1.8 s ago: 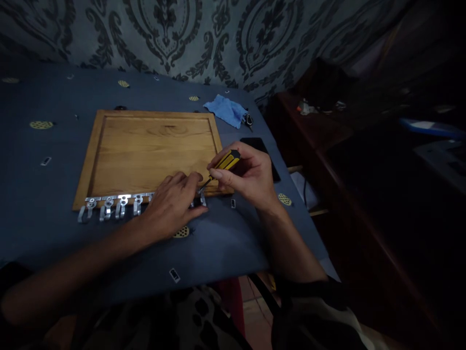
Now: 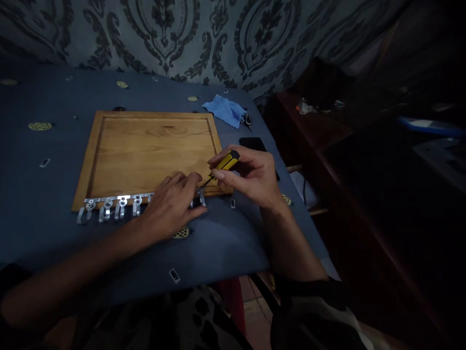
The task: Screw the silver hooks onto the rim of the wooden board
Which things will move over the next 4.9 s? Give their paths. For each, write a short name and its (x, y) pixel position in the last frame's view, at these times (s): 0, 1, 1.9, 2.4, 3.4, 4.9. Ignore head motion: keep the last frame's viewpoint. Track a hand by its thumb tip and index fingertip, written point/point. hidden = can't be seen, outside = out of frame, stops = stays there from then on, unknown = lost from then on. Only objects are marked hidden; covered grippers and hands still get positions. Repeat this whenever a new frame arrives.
right hand: (209, 173)/(210, 168) (204, 166)/(224, 170) (206, 179)/(207, 167) (202, 175)/(213, 170) (200, 171)/(221, 174) (204, 162)/(225, 171)

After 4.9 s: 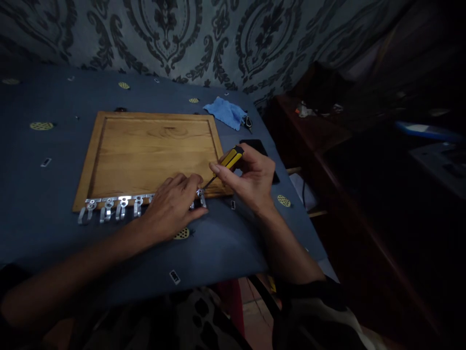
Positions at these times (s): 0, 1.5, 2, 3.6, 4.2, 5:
small screw: (77, 118) hidden hidden (166, 164) (176, 169) (176, 169)
right hand: (205, 164)/(226, 173) (208, 158)/(218, 168) (213, 152)/(225, 167) (210, 160)/(226, 172) (209, 160)/(225, 171) (208, 163)/(227, 174)

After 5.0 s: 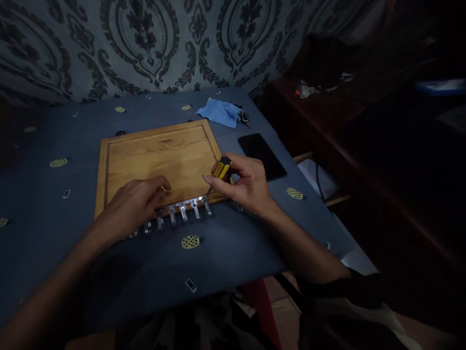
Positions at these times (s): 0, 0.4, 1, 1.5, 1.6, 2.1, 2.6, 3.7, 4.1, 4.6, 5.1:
yellow and black screwdriver: (220, 171) (220, 172) (220, 172) (221, 171) (221, 171) (222, 172) (221, 172) (225, 156) (186, 158) (189, 166) (189, 166)
left hand: (165, 189)/(168, 190) (179, 185)/(183, 186) (205, 219)/(202, 189) (197, 214)/(192, 186) (202, 213)/(197, 186) (209, 207)/(206, 185) (201, 206)/(198, 187) (209, 213)/(204, 202) stops
right hand: (202, 175)/(223, 182) (202, 175)/(220, 182) (201, 175)/(225, 183) (203, 175)/(223, 183) (202, 175)/(222, 183) (201, 176)/(225, 183) (202, 176)/(223, 183) (214, 153)/(222, 160) (179, 166)/(177, 155) (194, 179)/(189, 180) (193, 183)/(191, 185)

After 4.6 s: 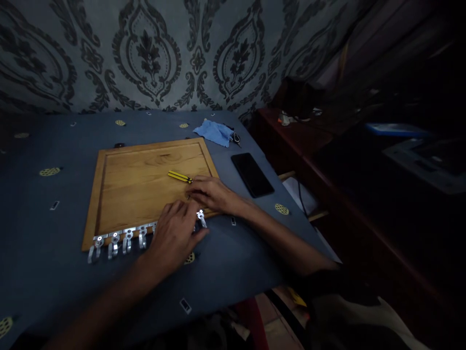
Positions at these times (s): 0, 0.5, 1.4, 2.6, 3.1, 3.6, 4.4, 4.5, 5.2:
right hand: (191, 193)/(185, 194) (189, 197)/(187, 199) (205, 214)/(207, 215) (200, 214)/(207, 216) (196, 212)/(204, 218) (199, 206)/(208, 215) (201, 219)/(202, 214) stops

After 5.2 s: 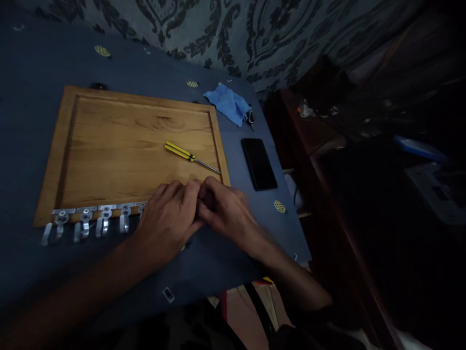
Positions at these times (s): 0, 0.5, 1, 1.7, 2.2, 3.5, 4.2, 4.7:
yellow and black screwdriver: (190, 157) (190, 157) (184, 153) (256, 213) (239, 213) (263, 212) (255, 202) (248, 196)
right hand: (200, 203)/(200, 201) (212, 183)/(204, 177) (181, 152)/(174, 152) (263, 208)/(266, 212) (247, 210)/(248, 212) (272, 209)/(272, 211) (258, 196)/(264, 198) (246, 191)/(256, 192)

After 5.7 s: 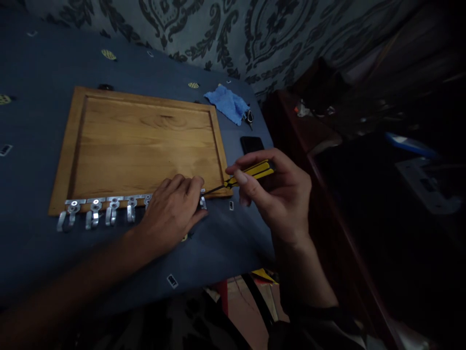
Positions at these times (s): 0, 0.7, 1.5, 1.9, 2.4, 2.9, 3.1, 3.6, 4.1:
yellow and black screwdriver: (242, 177) (238, 174) (236, 178) (234, 180) (236, 173) (234, 184) (232, 182) (242, 183) (237, 181)
right hand: (232, 168)/(236, 165) (224, 171)/(234, 171) (227, 177)/(234, 173) (227, 187)/(225, 176) (231, 179)/(225, 158) (225, 185)/(230, 177) (232, 186)/(228, 170) (240, 180)/(242, 175) (233, 179)/(237, 175)

